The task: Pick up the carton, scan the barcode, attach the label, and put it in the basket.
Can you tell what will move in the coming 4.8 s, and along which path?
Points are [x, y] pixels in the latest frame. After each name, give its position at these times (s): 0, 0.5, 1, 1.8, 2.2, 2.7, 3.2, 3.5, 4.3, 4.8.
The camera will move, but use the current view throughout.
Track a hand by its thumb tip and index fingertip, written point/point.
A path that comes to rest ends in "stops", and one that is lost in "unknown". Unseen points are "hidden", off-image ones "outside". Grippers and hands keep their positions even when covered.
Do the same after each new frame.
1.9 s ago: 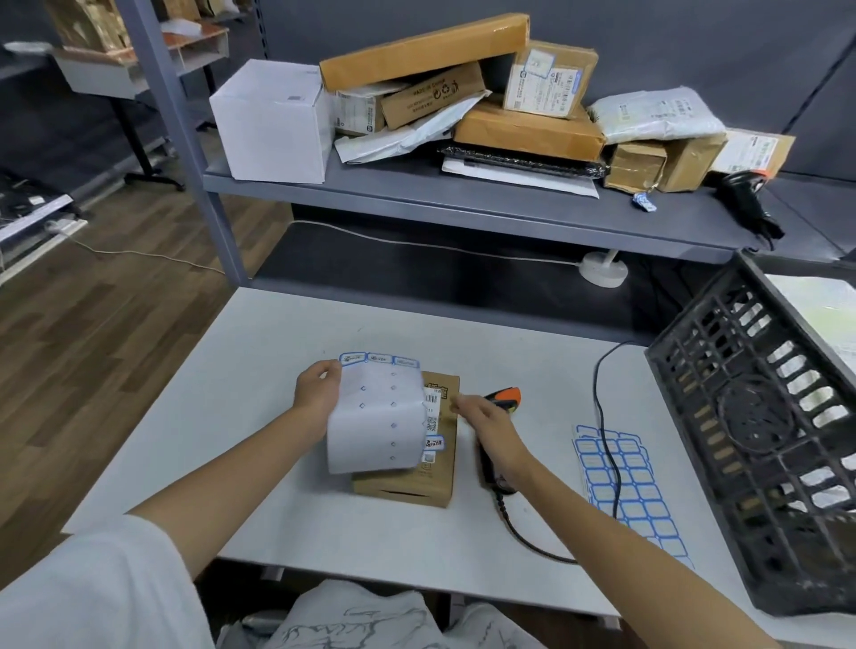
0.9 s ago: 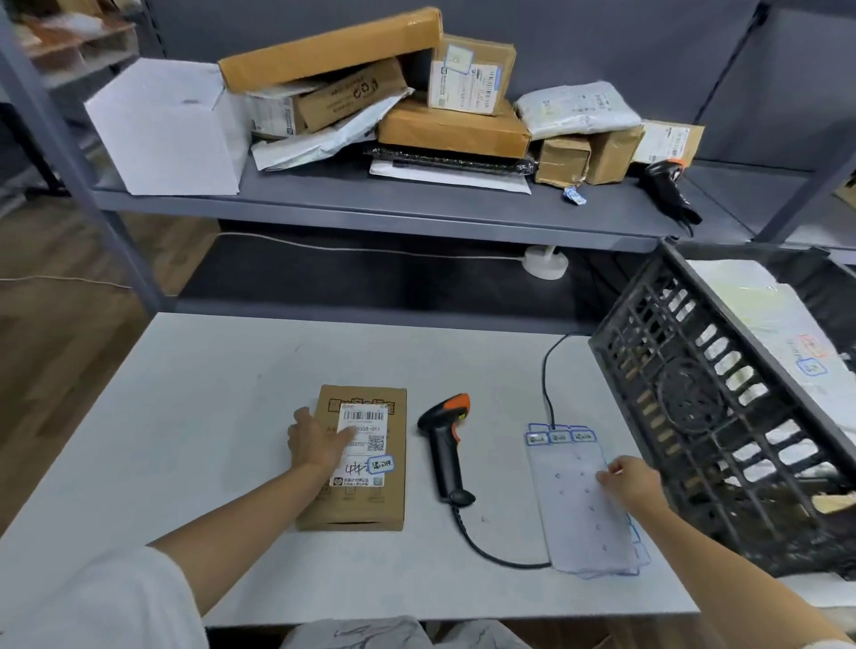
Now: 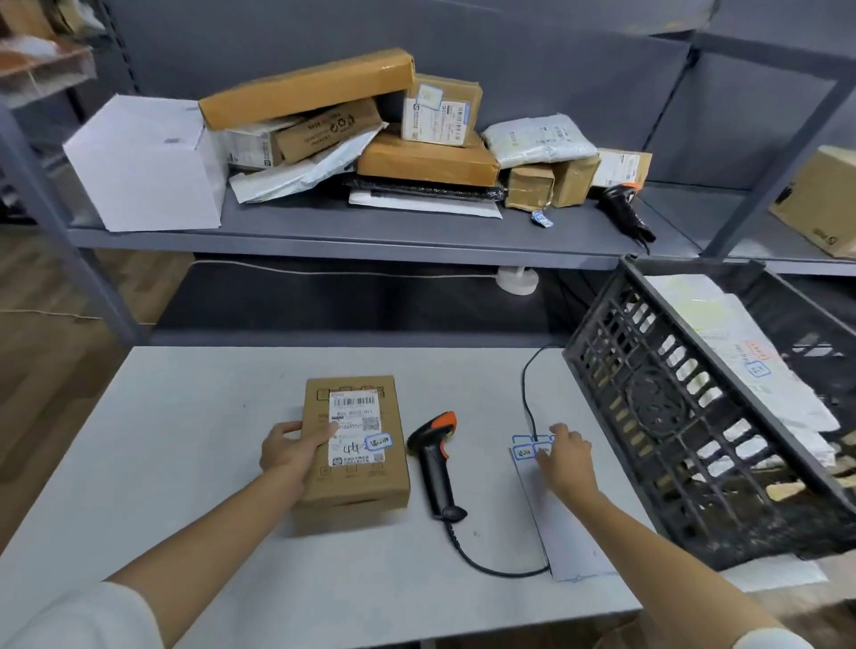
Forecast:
flat brown carton with barcode label: [353, 444] [516, 353] [849, 405] outside outside outside outside outside outside outside
left hand: [340, 425]/[308, 426] [479, 320]/[440, 326] [763, 345]/[688, 337] [830, 303]/[775, 298] [833, 297]/[772, 294] [693, 295]/[687, 296] [668, 364]/[663, 366] [672, 377]/[673, 385] [653, 421]/[636, 424] [604, 476]/[571, 463]
right hand: [545, 451]/[554, 431] [639, 355]/[638, 339] outside outside outside outside outside outside outside/[815, 375] [679, 388]/[658, 376]

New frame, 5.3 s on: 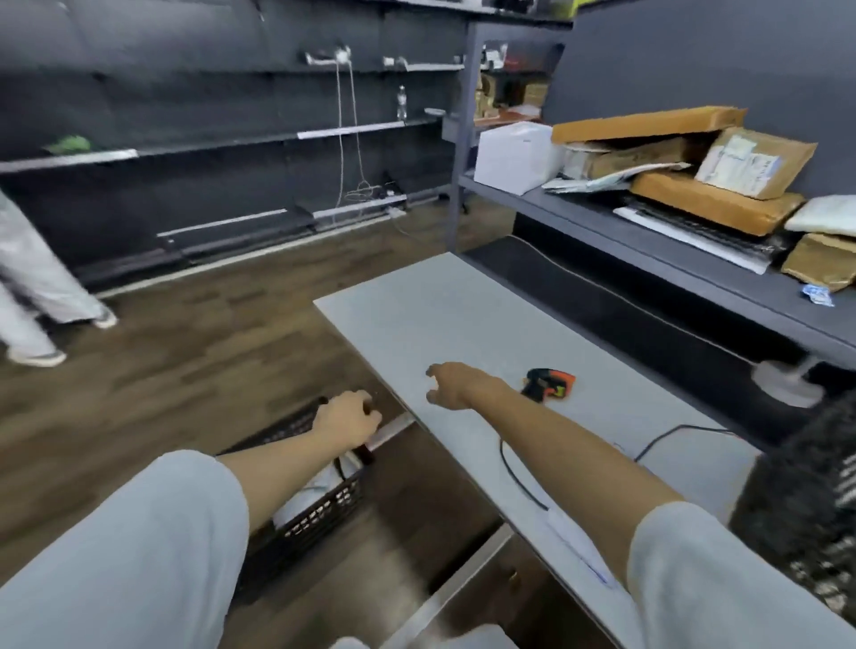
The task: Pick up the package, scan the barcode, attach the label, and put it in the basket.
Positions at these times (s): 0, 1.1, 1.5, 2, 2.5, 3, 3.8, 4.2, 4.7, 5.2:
long white bubble mailer with barcode label: hidden [341, 456] [341, 456] [341, 456] [341, 456] [327, 456] [259, 376] [237, 346] [299, 310] [411, 327]
left hand: [377, 409]/[370, 395] [270, 421]/[259, 419] [269, 418]/[261, 418] [274, 460]/[263, 455] [287, 502]/[279, 497] [273, 499]/[267, 498] [242, 378]/[247, 383] [229, 345]/[223, 348] [284, 302]/[288, 293] [399, 317]/[412, 313]
right hand: [430, 392]/[431, 370] [307, 418]/[305, 410] [321, 417]/[317, 413] [319, 448]/[321, 442] [337, 458]/[339, 441] [337, 460]/[346, 447] [298, 410]/[282, 384] [259, 360]/[261, 347] [363, 314]/[375, 303] [489, 383]/[511, 374]

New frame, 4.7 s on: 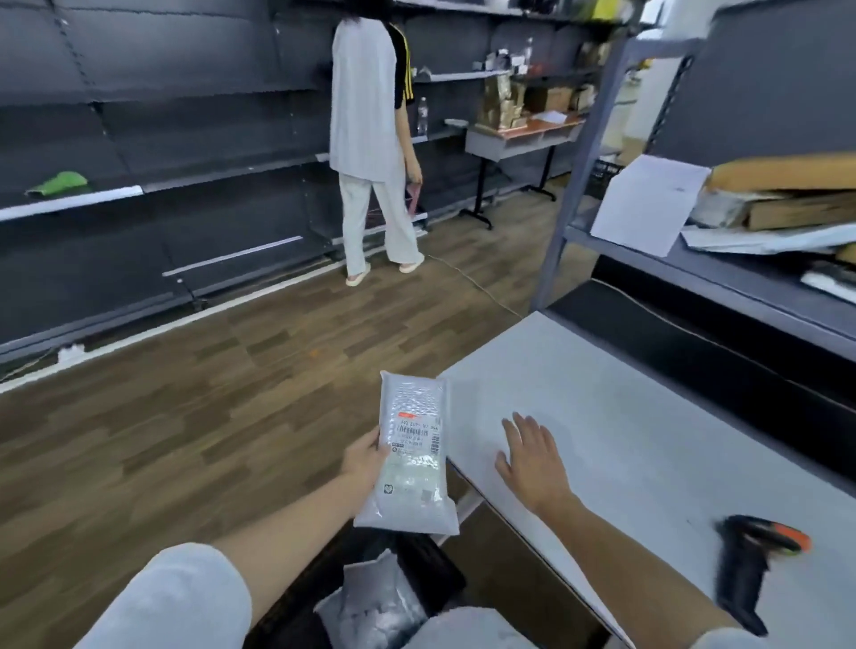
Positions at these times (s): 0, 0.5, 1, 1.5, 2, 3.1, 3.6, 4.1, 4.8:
black and orange corded barcode scanner: [749, 562] [749, 562] [735, 565] [748, 575] [746, 541] [738, 516] [747, 513] [755, 544] [761, 537]
long white bubble mailer with barcode label: [411, 452] [596, 463] [685, 474] [700, 438] [721, 417] [756, 385] [768, 378] [799, 387] [784, 327]
left hand: [393, 445]/[391, 426] [553, 457]/[565, 446] [615, 475]/[627, 467] [636, 463]/[624, 452] [645, 495]/[645, 455] [656, 503]/[647, 455] [647, 505]/[638, 451] [629, 503]/[634, 456] [628, 502]/[630, 458]
right hand: [501, 453]/[508, 429] [705, 562]/[728, 541] [731, 548]/[772, 566] [733, 549]/[761, 565] [746, 497]/[736, 511] [729, 495]/[713, 505] [732, 505]/[727, 514] [721, 550]/[748, 566] outside

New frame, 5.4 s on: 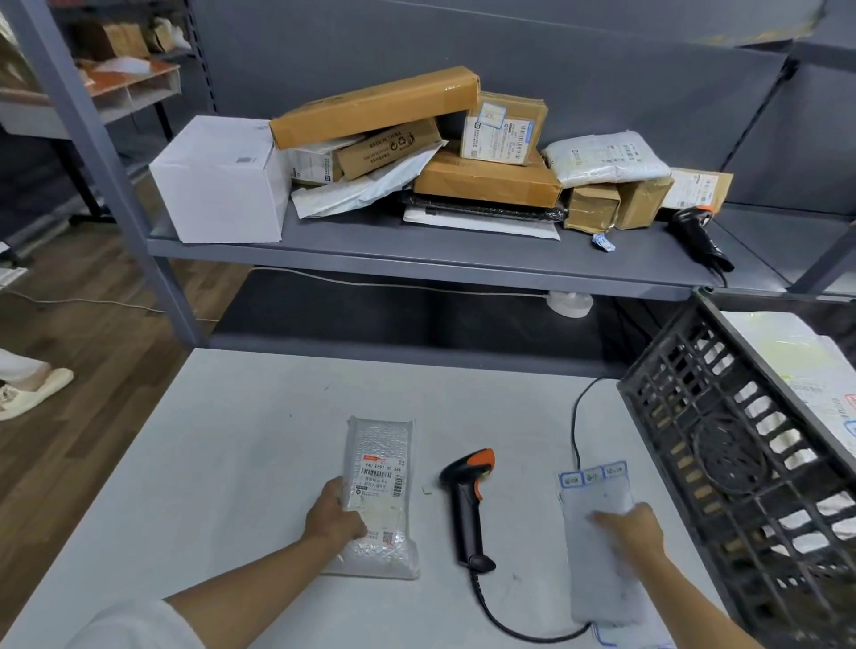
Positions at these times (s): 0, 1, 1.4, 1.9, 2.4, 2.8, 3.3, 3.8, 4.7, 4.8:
white sticker sheet with a few blue labels: [603, 542] [384, 507] [374, 542] [364, 549] [347, 540] [291, 550] [289, 534] [302, 512] [575, 532] [607, 558]
left hand: [365, 533]/[343, 483] [366, 465]/[372, 455] [384, 474]/[386, 465] [369, 474]/[373, 468] [334, 474]/[342, 469] [271, 501]/[274, 490] [270, 491]/[273, 478] [275, 480]/[275, 467] [362, 487]/[318, 483] [368, 501]/[319, 498]
right hand: [584, 518]/[617, 523] [408, 446]/[443, 413] [386, 456]/[386, 444] [383, 464]/[379, 468] [395, 448]/[394, 450] [398, 487]/[397, 490] [378, 508]/[386, 523] [389, 546]/[377, 526] [580, 501]/[584, 508] [606, 521]/[630, 533]

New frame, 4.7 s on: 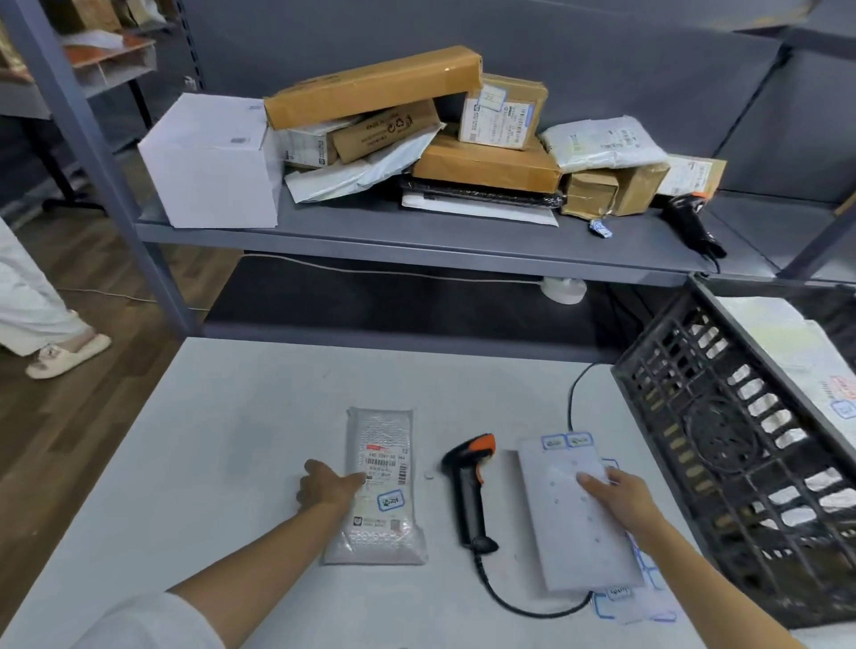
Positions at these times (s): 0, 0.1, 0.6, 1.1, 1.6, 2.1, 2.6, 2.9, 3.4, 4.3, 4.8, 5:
white sticker sheet with a few blue labels: [576, 513] [606, 536] [619, 556] stops
long white bubble mailer with barcode label: [379, 486] [379, 486] [381, 493] [383, 474] [389, 540] [589, 535] outside outside outside outside [829, 376] [840, 377]
left hand: [366, 474]/[321, 470] [372, 487]/[322, 485] [366, 504]/[350, 503] [368, 478]/[348, 478] [359, 542]/[352, 534] [558, 530]/[542, 518] outside outside outside [730, 334]/[729, 338] [688, 378]/[686, 382] [680, 395]/[663, 397]
right hand: [580, 483]/[584, 489] [605, 501]/[629, 512] [621, 514]/[659, 512] [544, 453]/[557, 427] [520, 494]/[534, 452] [742, 515]/[740, 475] outside outside outside outside [828, 379]/[844, 385] [845, 374]/[850, 367]

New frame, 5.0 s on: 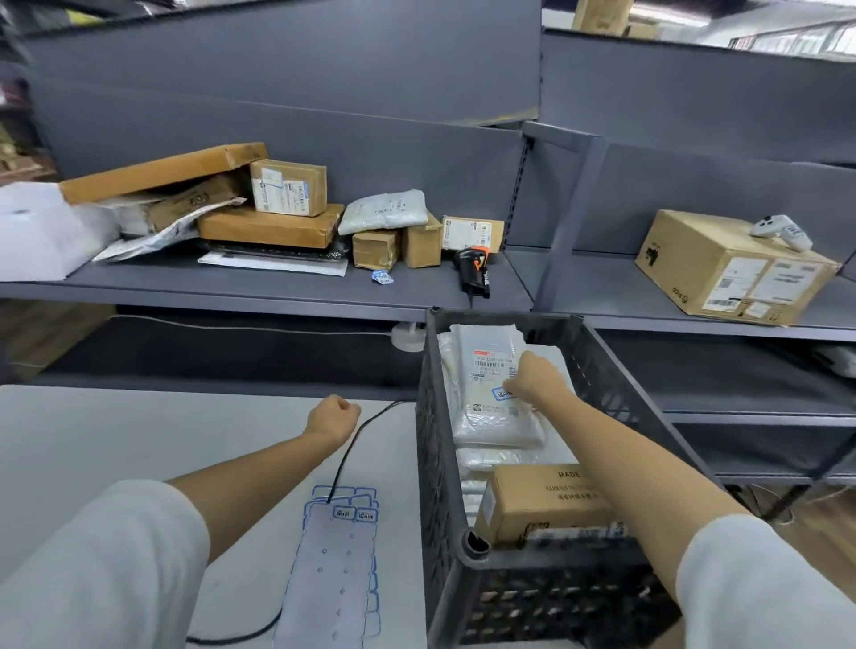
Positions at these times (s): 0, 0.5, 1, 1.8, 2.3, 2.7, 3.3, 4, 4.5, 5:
left hand: [351, 405]/[348, 410] [283, 505]/[271, 487] outside outside outside outside outside outside outside outside
right hand: [509, 383]/[516, 377] [349, 409]/[351, 387] [164, 607]/[166, 581] outside outside outside outside outside outside outside

